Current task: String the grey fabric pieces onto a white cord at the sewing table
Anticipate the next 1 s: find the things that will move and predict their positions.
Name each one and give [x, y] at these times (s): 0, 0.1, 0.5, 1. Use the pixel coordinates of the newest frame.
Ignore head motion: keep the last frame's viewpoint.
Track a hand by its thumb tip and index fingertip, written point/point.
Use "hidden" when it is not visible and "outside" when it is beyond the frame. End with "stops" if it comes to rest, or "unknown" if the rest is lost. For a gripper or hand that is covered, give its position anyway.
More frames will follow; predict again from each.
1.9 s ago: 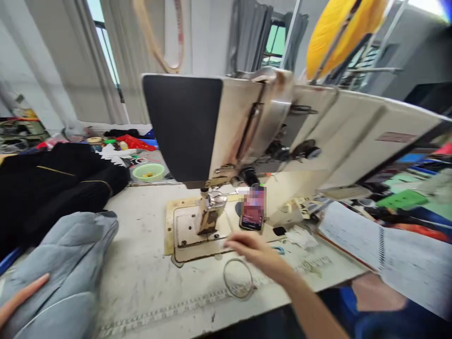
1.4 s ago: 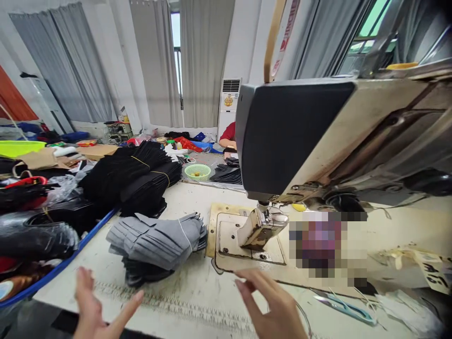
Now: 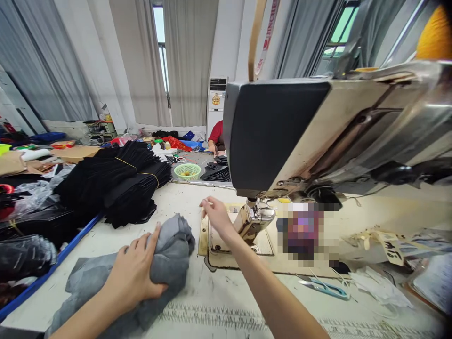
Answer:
stack of grey fabric pieces: [134, 278] [134, 268] [145, 244] [142, 250]
left hand: [160, 279]/[157, 226] [162, 264]/[154, 218] [178, 235]/[163, 200] [156, 259]/[154, 224]
right hand: [197, 196]/[200, 207] [198, 208]/[201, 220] [340, 275]/[336, 284] [333, 262]/[339, 264]

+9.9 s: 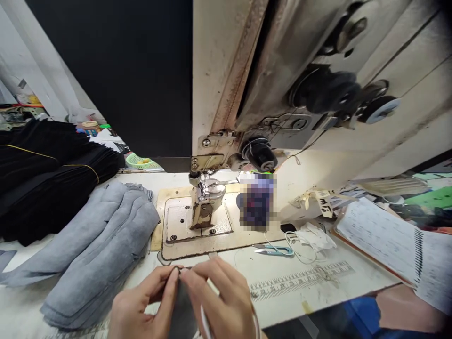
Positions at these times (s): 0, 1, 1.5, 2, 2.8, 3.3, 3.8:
thin white coil of cord: [230, 320] [230, 321] [231, 327] [228, 324] [250, 317] [259, 322] [266, 323]
dark grey fabric piece: [182, 309] [188, 309] [187, 307] [187, 317] [182, 315] [185, 314] [179, 305]
left hand: [179, 279]/[185, 268] [185, 282]/[189, 270] [180, 279]/[186, 273] [178, 294]/[185, 281] [183, 279]/[174, 290] unknown
right hand: [194, 269]/[184, 270] [194, 277]/[186, 272] [194, 290]/[186, 283] [191, 278]/[186, 286] [189, 307]/[178, 294] [192, 306]/[185, 299] [199, 324]/[192, 322]

